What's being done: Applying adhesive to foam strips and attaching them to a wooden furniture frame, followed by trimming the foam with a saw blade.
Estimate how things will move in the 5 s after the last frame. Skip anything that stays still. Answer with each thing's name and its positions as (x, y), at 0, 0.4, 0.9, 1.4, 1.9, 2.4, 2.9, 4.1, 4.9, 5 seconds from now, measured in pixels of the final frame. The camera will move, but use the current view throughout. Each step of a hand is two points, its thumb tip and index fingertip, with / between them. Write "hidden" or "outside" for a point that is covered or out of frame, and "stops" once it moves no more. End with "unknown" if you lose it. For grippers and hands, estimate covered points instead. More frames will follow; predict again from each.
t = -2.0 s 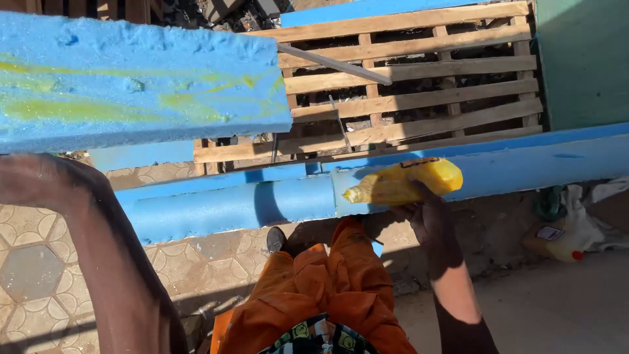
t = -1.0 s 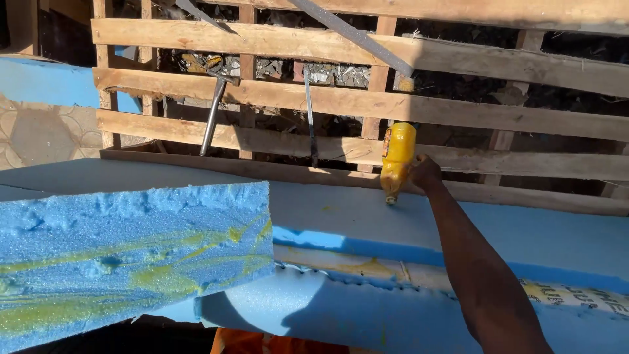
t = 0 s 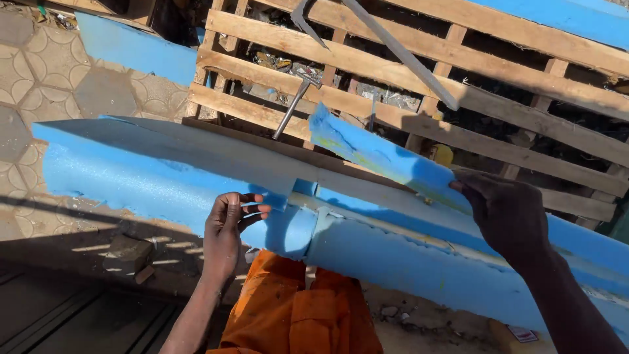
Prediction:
blue foam strip: (418, 175) (422, 230) (421, 227) (394, 213) (391, 215) (392, 222) (398, 222) (430, 230) (399, 221) (399, 221)
left hand: (235, 199)/(251, 201) (237, 173)/(243, 175) (327, 212)/(323, 201) (305, 223)/(325, 203) (329, 245)/(332, 203) (376, 242)/(358, 203) (391, 264)/(391, 212) (440, 242)/(426, 205) (339, 200)/(331, 179) (332, 187)/(335, 169)
right hand: (458, 190)/(453, 176) (412, 227)/(405, 221) (393, 233)/(390, 224) (391, 244)/(384, 220) (383, 240)/(383, 217) (363, 220)/(363, 207) (452, 235)/(446, 221) (448, 262)/(452, 231) (400, 243)/(400, 214) (394, 235)/(394, 207)

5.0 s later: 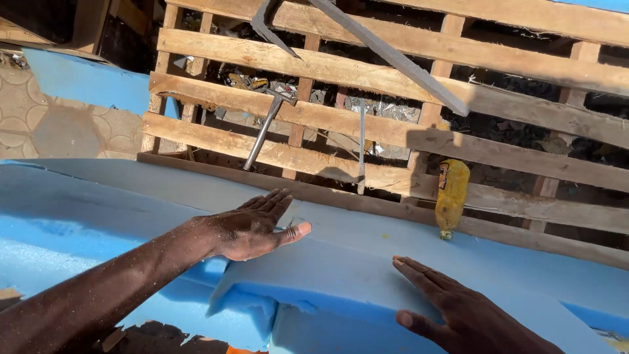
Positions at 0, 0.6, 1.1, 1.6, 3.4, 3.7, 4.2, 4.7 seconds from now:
blue foam strip with angled end: (90, 82) (90, 82) (90, 82) (90, 82) outside outside outside outside
left hand: (295, 235)/(304, 205) (282, 223)/(269, 213) (249, 246)/(267, 220) (182, 239)/(199, 192) unknown
right hand: (395, 311)/(395, 258) (264, 286)/(278, 228) (256, 270)/(275, 234) (329, 262)/(335, 244) (81, 95)/(63, 76) outside outside unknown

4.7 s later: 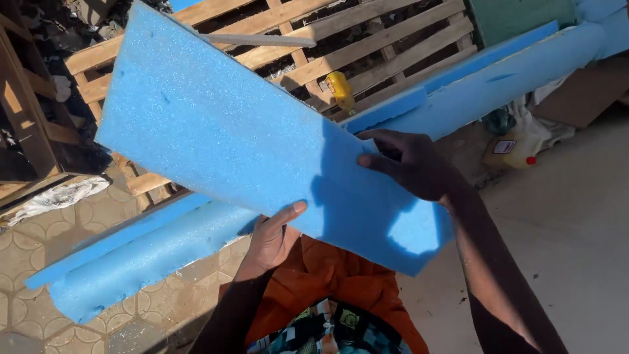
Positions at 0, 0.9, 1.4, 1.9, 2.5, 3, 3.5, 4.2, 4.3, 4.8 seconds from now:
blue foam strip with angled end: (265, 152) outside (263, 38) (249, 114) outside outside outside outside outside outside
yellow glue bottle: (340, 91) (340, 91) (340, 91) (335, 78) outside outside outside outside outside outside
left hand: (291, 222)/(292, 207) (440, 69)/(435, 24) (272, 78)/(248, 109) (275, 158)/(247, 168) (379, 39)/(341, 49) (602, 30)/(526, 37) outside/(601, 22) outside/(608, 18) outside/(587, 20) outside/(581, 26)
right hand: (358, 161)/(358, 141) (499, 9)/outside (376, 75)/(374, 77) (335, 78)/(337, 83) outside outside outside outside outside outside

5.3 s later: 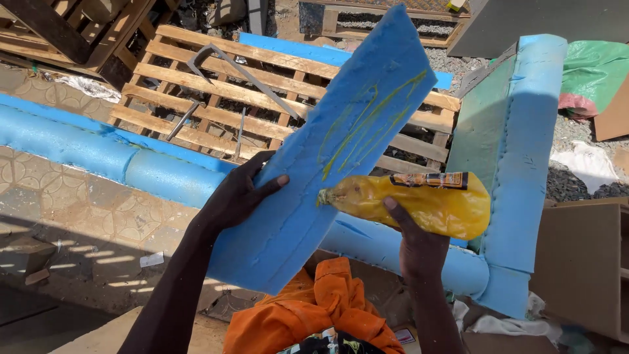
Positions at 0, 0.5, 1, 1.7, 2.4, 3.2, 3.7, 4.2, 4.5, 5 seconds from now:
blue foam strip with angled end: (324, 157) (341, 146) (306, 121) (325, 133) (329, 128) (306, 111) (303, 138) (301, 153) (366, 162) (366, 210)
yellow glue bottle: (413, 203) (439, 179) (405, 238) (467, 180) (448, 170) (364, 158) (412, 182) (431, 189) (425, 179) (425, 179)
left hand: (291, 178)/(283, 156) (315, 156)/(307, 141) (283, 135)/(270, 124) (296, 144)/(288, 136) (296, 157)/(286, 141) (275, 123)/(270, 118) unknown
right hand: (393, 198)/(422, 182) (415, 177)/(453, 157) (383, 243)/(412, 217) (423, 193)/(463, 181) (419, 161)/(464, 147) (352, 159)/(373, 152) (410, 178)/(416, 177) (436, 190)/(434, 183) (443, 153)/(437, 154) (422, 254)/(409, 233)

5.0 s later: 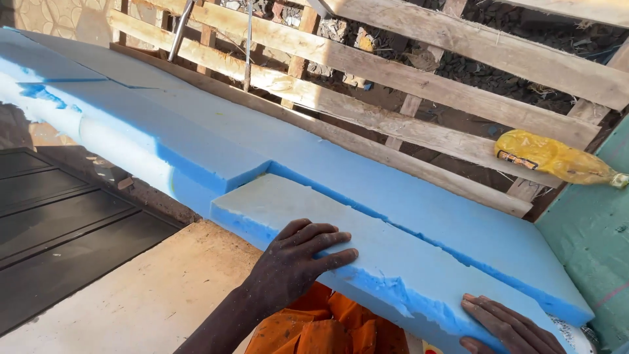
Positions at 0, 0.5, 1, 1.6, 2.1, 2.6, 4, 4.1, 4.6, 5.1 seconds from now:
blue foam strip with angled end: (383, 256) (383, 256) (389, 251) (365, 246) (358, 240) (364, 239) (375, 230) stops
left hand: (333, 257)/(353, 255) (320, 250)/(345, 252) (323, 251)/(342, 249) (277, 221)/(302, 210) (277, 223)/(304, 209) (301, 250)/(321, 202) (264, 152)/(248, 138) (265, 153)/(249, 139) (232, 135)/(222, 109) (292, 181)/(289, 171)
right hand: (471, 345)/(461, 298) (452, 337)/(448, 298) (450, 337)/(446, 299) (440, 317)/(438, 290) (435, 306)/(435, 285) (426, 313)/(438, 273) (329, 215)/(353, 198) (327, 178)/(354, 165) (288, 130)/(316, 119) (256, 71)/(276, 63)

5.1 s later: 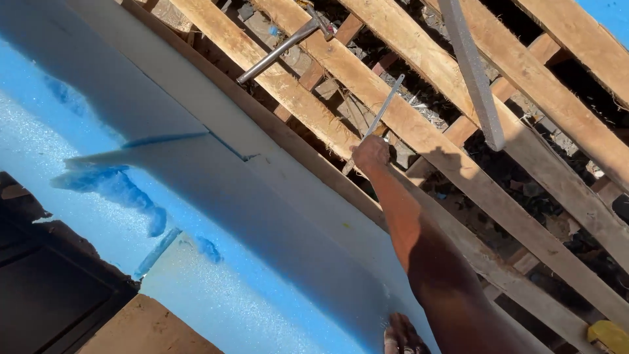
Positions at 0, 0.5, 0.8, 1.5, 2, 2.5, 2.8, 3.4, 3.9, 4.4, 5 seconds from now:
thin metal saw blade: (376, 120) outside outside outside outside outside outside outside outside outside outside
left hand: outside/(412, 332) outside/(425, 349) outside outside outside outside outside outside outside outside outside
right hand: (348, 148)/(377, 149) outside outside outside outside outside outside outside outside outside outside

